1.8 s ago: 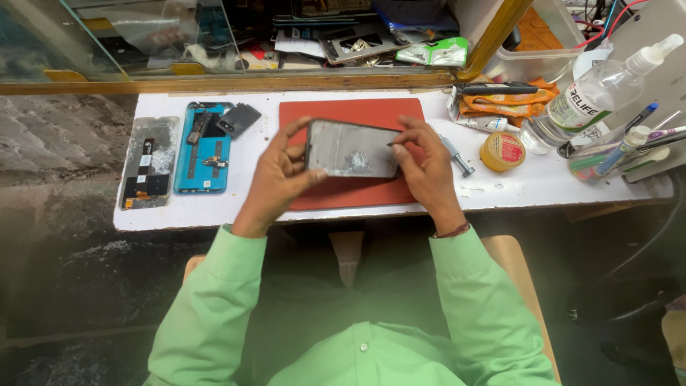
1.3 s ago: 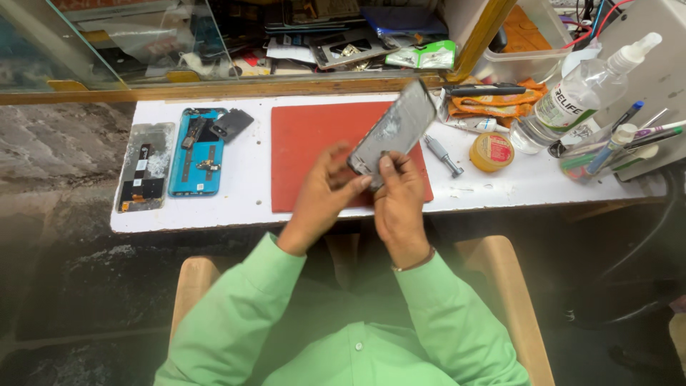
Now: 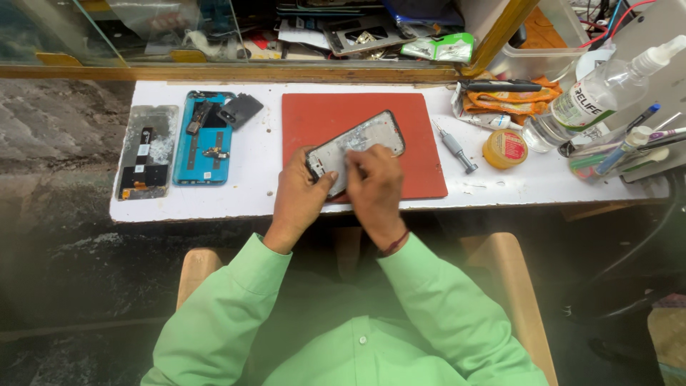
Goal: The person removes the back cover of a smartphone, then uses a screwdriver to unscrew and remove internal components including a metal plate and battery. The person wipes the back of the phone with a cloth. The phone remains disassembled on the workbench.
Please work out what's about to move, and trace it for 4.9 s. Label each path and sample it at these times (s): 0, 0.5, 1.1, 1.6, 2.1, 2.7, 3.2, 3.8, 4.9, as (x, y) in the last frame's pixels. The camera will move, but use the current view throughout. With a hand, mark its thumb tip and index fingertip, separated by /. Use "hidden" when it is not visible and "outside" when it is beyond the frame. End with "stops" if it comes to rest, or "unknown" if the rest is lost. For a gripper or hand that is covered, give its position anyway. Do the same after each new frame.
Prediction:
small thin metal blade: (348, 155) (360, 148) (346, 145) (343, 142) (342, 143) hidden hidden hidden hidden
right hand: (354, 146)/(356, 146) (358, 144)/(359, 143) (344, 142)/(344, 140) (341, 139)/(342, 136) (341, 137)/(344, 138) (352, 136)/(356, 135) (356, 132)/(352, 127) (354, 140)/(347, 135) (356, 139)/(343, 135)

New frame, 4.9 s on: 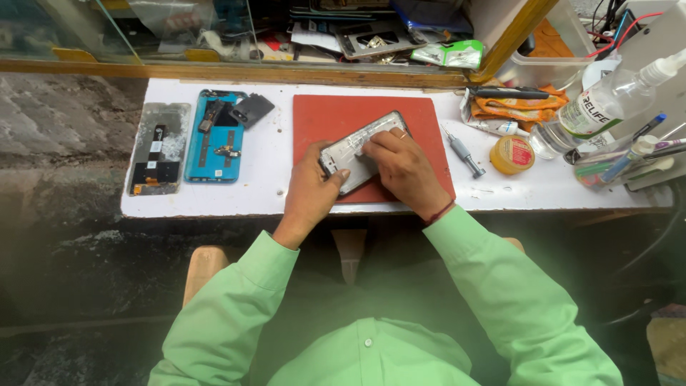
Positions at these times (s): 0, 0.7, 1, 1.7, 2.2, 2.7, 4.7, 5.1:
right hand: (365, 141)/(352, 137) (372, 136)/(359, 132) (372, 126)/(357, 119) (370, 121)/(362, 116) (371, 137)/(366, 136) (397, 144)/(398, 139) unknown

